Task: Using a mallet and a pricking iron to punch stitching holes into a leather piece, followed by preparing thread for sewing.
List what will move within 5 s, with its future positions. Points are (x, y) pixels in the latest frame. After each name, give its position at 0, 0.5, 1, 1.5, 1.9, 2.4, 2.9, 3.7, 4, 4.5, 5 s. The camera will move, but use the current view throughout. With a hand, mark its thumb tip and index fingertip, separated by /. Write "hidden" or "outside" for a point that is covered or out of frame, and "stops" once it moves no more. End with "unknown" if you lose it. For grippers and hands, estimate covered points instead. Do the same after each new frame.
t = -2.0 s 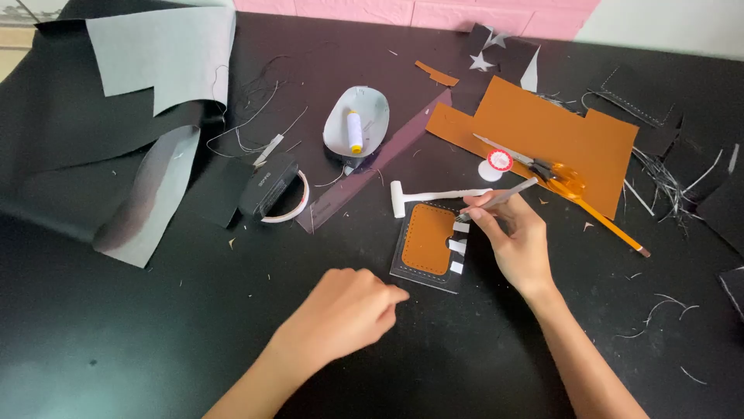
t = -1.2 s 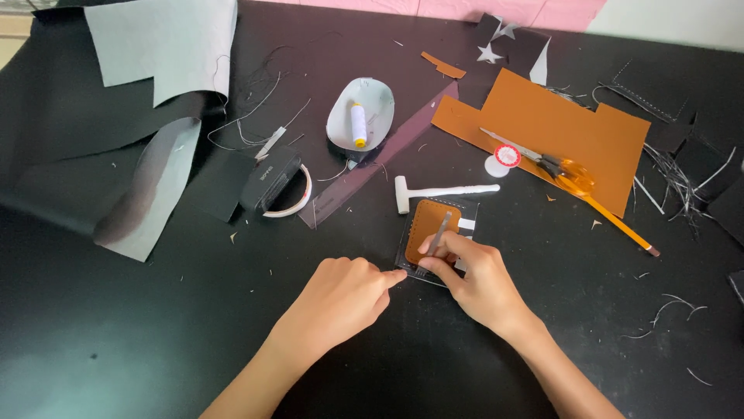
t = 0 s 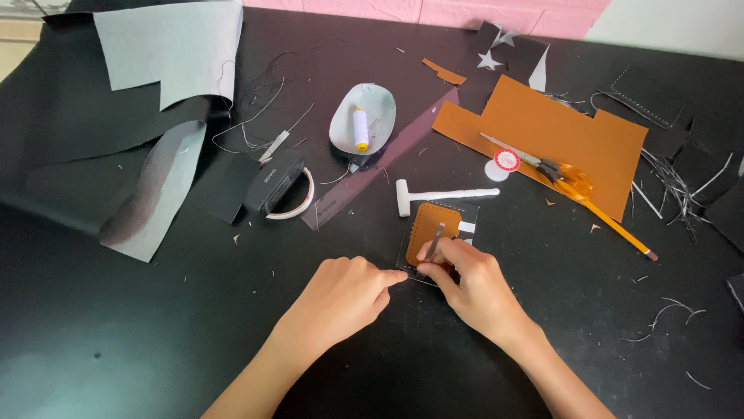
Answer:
metal pricking iron: (432, 247) (432, 248) (433, 253) (434, 253) (435, 254) (441, 263) (434, 260) (416, 256) (419, 258) (432, 262) (436, 260)
white mallet: (432, 196) (432, 196) (432, 196) (432, 196) (432, 196) (432, 191) (515, 228) (470, 285) (470, 287) (480, 277) (645, 248)
left hand: (373, 284)/(403, 278) (376, 283)/(403, 277) (374, 283)/(405, 276) (437, 265)/(442, 240) (434, 256)/(435, 257) (439, 267)/(443, 262) (433, 267)/(429, 264) (418, 259)/(418, 254) (421, 262)/(419, 262) (432, 266)/(424, 266) (433, 265)/(429, 263)
right hand: (422, 269)/(426, 268) (422, 268)/(426, 268) (424, 271)/(429, 272) (423, 265)/(432, 276) (472, 230)/(468, 213) (459, 195)/(459, 189) (563, 275)/(540, 272) (512, 313)/(520, 328) (512, 317)/(522, 327) (523, 312)/(522, 328) (684, 305)/(633, 310)

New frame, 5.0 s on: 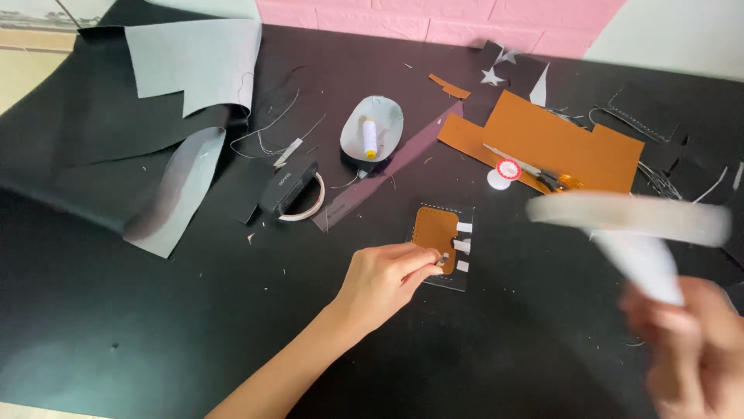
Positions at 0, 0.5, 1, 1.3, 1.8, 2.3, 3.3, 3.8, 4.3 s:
white mallet: (637, 250) (612, 236) (674, 246) (702, 279) (667, 274) (584, 276) (431, 248) (444, 238) (440, 240)
left hand: (437, 266)/(433, 263) (438, 264)/(435, 262) (438, 268)/(434, 266) (437, 265)/(431, 265) (438, 268)/(434, 263) (437, 267)/(433, 266) (398, 281)/(395, 294) (395, 283)/(406, 284) (395, 283)/(406, 283)
right hand: (675, 304)/(628, 311) (658, 298)/(626, 298) (692, 318)/(640, 314) (644, 342)/(617, 331) (636, 323)/(633, 309) (629, 300)/(587, 306) (427, 276)/(426, 269) (438, 273)/(440, 267) (439, 276)/(441, 269)

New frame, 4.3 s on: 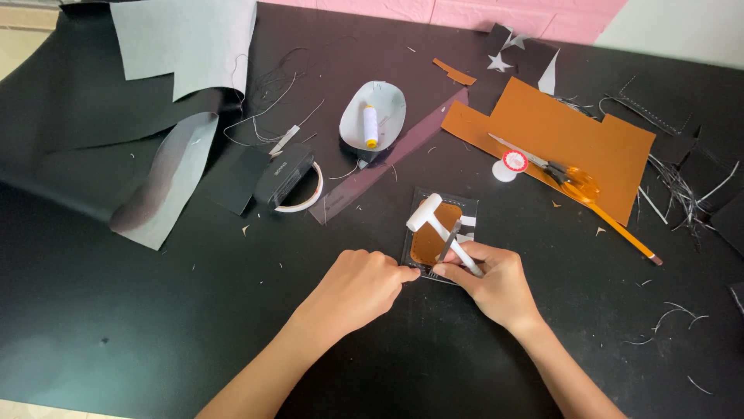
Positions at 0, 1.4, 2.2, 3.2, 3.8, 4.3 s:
white mallet: (444, 234) (442, 237) (438, 240) (462, 266) (483, 262) (473, 288)
left hand: (397, 278)/(408, 278) (396, 278)/(408, 276) (394, 278)/(407, 277) (463, 246)/(456, 245) (447, 246)/(444, 240) (448, 245)/(443, 241)
right hand: (442, 270)/(444, 264) (441, 269)/(443, 265) (439, 268)/(442, 268) (443, 273)/(450, 272) (508, 292)/(495, 286) (501, 315)/(493, 293)

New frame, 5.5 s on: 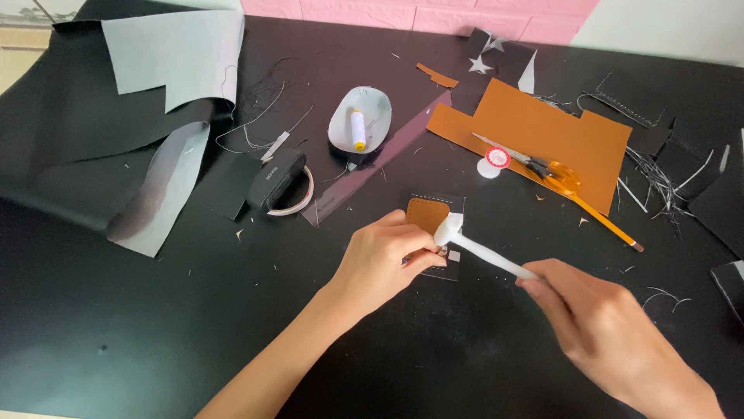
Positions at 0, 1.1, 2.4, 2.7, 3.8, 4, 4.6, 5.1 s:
metal pricking iron: (441, 253) (441, 254) (441, 254) (440, 255) (428, 249) (422, 248) (407, 234) (421, 247)
white mallet: (477, 249) (675, 216) (558, 252) (485, 256) (470, 232) (459, 242) (458, 247) (465, 244)
left hand: (442, 258)/(427, 257) (444, 260)/(433, 258) (442, 262)/(432, 259) (442, 264)/(430, 258) (436, 255)/(423, 253) (431, 250)/(424, 244) (406, 225)/(406, 227) (425, 243)/(418, 242)
right hand: (527, 291)/(519, 288) (693, 301)/(642, 330) (591, 305)/(566, 308) (537, 318)/(547, 323) (485, 271)/(454, 269) (480, 281)/(453, 270) (480, 286)/(455, 269) (486, 281)/(455, 273)

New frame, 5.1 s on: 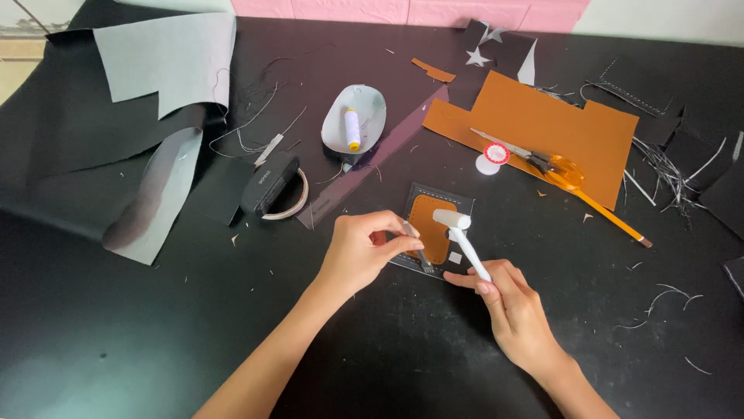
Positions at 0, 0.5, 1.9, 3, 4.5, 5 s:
metal pricking iron: (417, 248) (416, 245) (435, 249) (442, 246) stops
white mallet: (464, 243) (463, 242) (463, 243) (463, 242) (731, 195) (731, 269)
left hand: (421, 244)/(414, 243) (419, 242)/(411, 244) (440, 254)/(431, 253) (442, 249)/(432, 255) (445, 264)/(437, 256) (446, 264)/(435, 257)
right hand: (485, 282)/(454, 273) (485, 281)/(453, 274) (483, 282)/(453, 271) (482, 281)/(452, 272) (663, 304)/(639, 299) (638, 322)/(605, 333)

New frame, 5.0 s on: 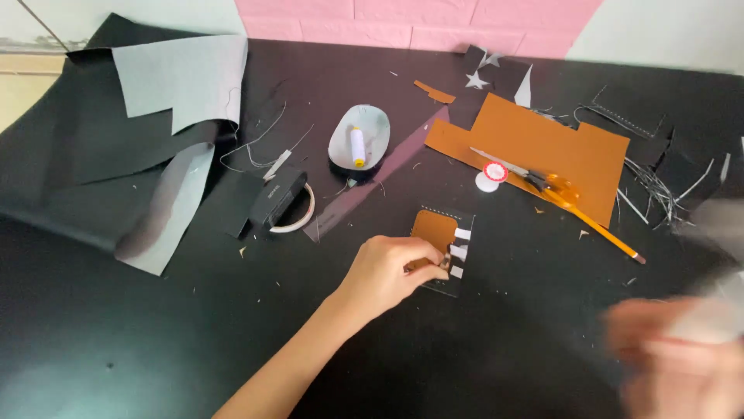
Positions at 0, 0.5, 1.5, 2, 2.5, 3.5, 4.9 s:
metal pricking iron: (444, 263) (448, 270) (418, 253) (428, 264) (426, 264) (438, 263) (449, 265)
white mallet: (715, 285) (519, 268) (473, 256) (473, 259) (473, 259) (472, 260) (481, 251)
left hand: (448, 278)/(438, 271) (449, 279)/(439, 271) (418, 248)/(418, 249) (431, 260)/(426, 256) (429, 261)/(425, 255) (443, 272)/(438, 268) (450, 273)/(439, 274)
right hand: (631, 336)/(602, 347) (630, 324)/(603, 319) (488, 297)/(457, 290) (486, 298)/(458, 289) (486, 298)/(457, 291) (488, 298)/(455, 292) (504, 293)/(476, 302)

